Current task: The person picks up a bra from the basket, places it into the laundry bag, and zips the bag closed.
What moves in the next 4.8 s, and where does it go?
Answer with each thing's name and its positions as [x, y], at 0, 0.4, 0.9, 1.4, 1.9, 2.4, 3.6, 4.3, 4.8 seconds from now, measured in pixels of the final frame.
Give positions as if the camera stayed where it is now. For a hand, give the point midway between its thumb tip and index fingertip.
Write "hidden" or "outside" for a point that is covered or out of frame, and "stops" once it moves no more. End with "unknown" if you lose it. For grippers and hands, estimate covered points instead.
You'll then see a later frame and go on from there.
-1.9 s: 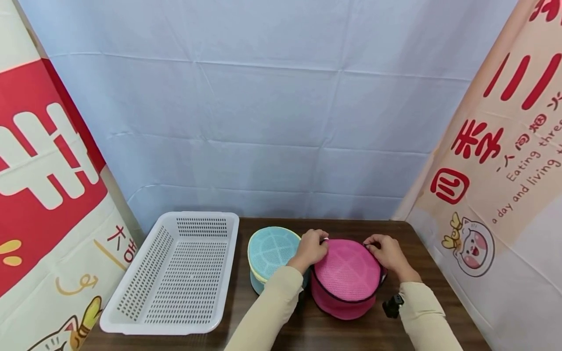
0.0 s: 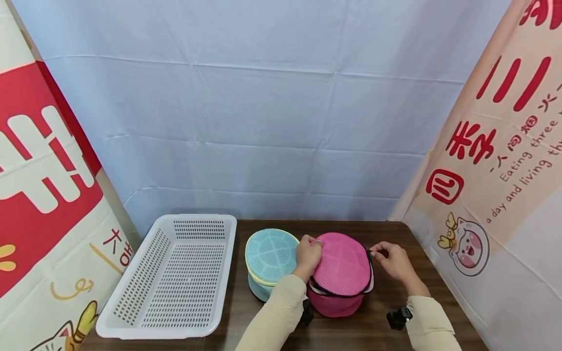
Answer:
right hand: [378, 252] [381, 259] [382, 258] [381, 255] [379, 253] [374, 252] [380, 258] [385, 264] [386, 265]

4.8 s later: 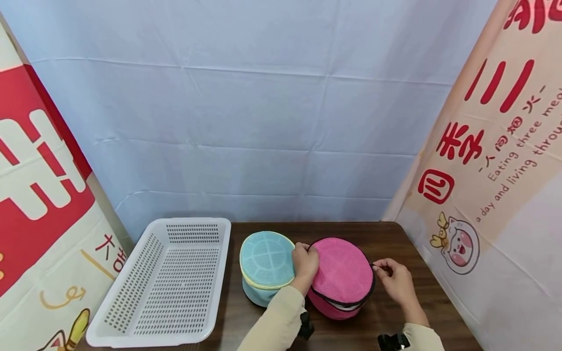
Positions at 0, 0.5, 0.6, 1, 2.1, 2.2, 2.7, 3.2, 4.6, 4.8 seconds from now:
left hand: [318, 249] [318, 238] [320, 236] [323, 233] [329, 239] [329, 239] [326, 240] [317, 241] [314, 242] [318, 244]

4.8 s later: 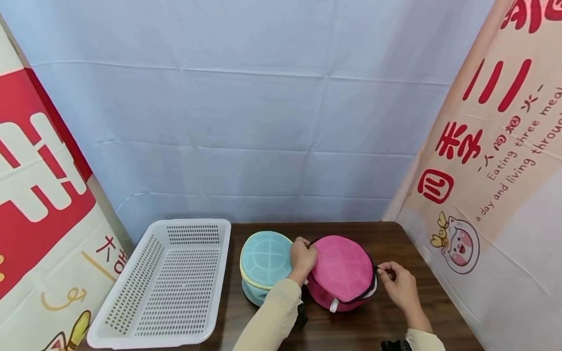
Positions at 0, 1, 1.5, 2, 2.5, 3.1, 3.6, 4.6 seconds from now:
left hand: [318, 244] [324, 237] [328, 237] [325, 244] [325, 243] [322, 243] [315, 243] [315, 239]

